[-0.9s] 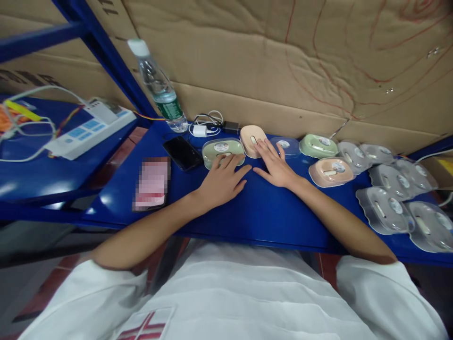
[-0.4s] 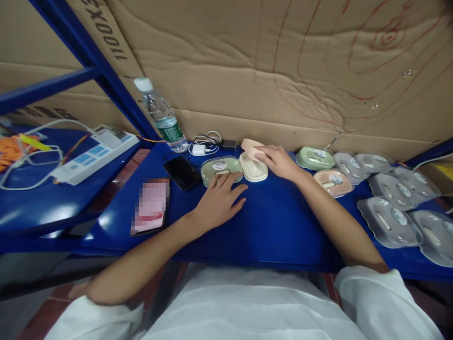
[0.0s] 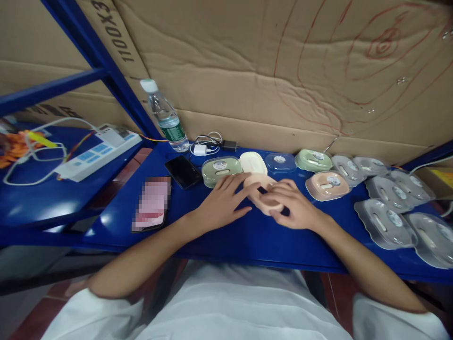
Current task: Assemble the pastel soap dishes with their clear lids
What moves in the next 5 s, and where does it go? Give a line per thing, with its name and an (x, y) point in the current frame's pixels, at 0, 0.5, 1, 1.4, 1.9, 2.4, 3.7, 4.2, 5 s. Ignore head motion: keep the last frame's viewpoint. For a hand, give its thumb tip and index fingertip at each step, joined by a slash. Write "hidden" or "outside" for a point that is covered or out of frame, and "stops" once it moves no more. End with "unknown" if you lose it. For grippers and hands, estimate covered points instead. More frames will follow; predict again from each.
peach soap dish insert: (263, 194) (260, 209) (247, 209) (250, 201) (255, 190) (255, 196) (253, 198) (255, 199) (256, 205)
cream soap dish base: (253, 164) (253, 164) (267, 189) (265, 189) (258, 209) (259, 212) (254, 210) (256, 212) (257, 216)
clear lid with sticker: (280, 161) (280, 161) (280, 161) (280, 161) (280, 161) (280, 161) (259, 191) (255, 195) (256, 202)
left hand: (249, 205)/(257, 186) (249, 223)/(251, 213) (243, 224)/(253, 214) (245, 217)/(252, 209) (249, 205)/(259, 197) (249, 214)/(260, 205) (243, 207)/(259, 182) (246, 210)/(256, 184) (253, 222)/(259, 191)
right hand: (268, 209)/(260, 199) (272, 186)/(267, 171) (273, 193)/(276, 195) (269, 199)/(267, 191) (270, 207)/(267, 193) (261, 220)/(258, 205) (267, 204)/(262, 182) (258, 220)/(251, 193) (263, 225)/(255, 193)

